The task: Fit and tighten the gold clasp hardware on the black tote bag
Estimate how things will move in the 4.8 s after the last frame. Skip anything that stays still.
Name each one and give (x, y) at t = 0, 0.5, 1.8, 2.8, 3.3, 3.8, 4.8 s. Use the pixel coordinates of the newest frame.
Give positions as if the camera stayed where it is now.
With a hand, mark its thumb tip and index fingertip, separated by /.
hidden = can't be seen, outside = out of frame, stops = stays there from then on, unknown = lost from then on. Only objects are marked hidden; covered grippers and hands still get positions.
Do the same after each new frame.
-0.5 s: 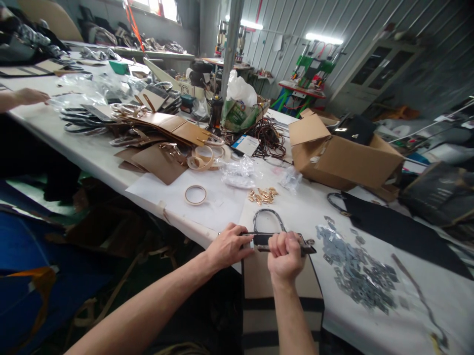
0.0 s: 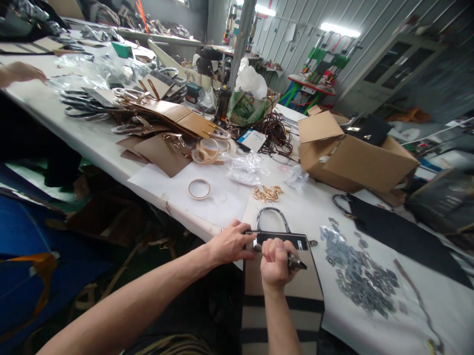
dark electric screwdriver: (283, 257) (274, 239) (275, 234) hidden hidden hidden hidden
left hand: (255, 260)/(257, 237) (255, 256)/(258, 240) (256, 262)/(257, 238) (252, 225)/(253, 222) (228, 223)/(235, 216) (212, 206)/(218, 203) (228, 225)/(242, 225)
right hand: (279, 240)/(278, 259) (265, 223)/(269, 242) (264, 217)/(270, 237) unknown

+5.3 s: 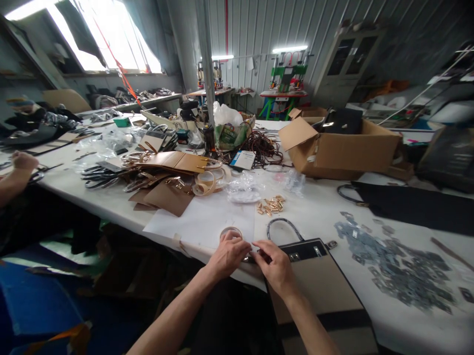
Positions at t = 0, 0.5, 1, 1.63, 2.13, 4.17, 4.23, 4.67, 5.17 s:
left hand: (250, 250)/(251, 253) (251, 253)/(252, 255) (248, 241)/(250, 238) (244, 237)/(244, 227) (231, 233)/(237, 219) unknown
right hand: (254, 251)/(252, 243) (256, 250)/(252, 252) (265, 267)/(262, 265) (340, 267)/(337, 264) (326, 271)/(325, 266) (238, 274)/(242, 260) (243, 279)/(246, 265) (277, 293)/(269, 289) unknown

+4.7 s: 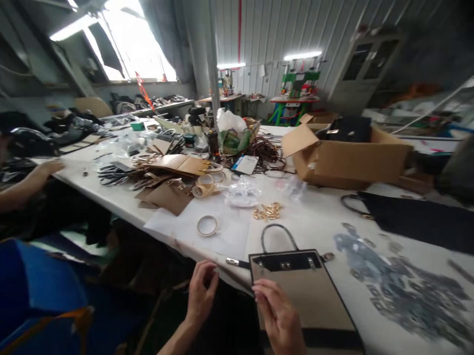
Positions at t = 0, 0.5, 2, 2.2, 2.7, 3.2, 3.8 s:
strip of beige tape: (177, 245) (177, 245) (178, 244) (164, 246) (84, 316) outside (226, 289)
left hand: (216, 273)/(216, 269) (162, 242)/(165, 243) (168, 233)/(172, 241) (146, 238)/(159, 234) (3, 306)/(72, 278) (67, 301)/(88, 305) (215, 310)/(228, 295)

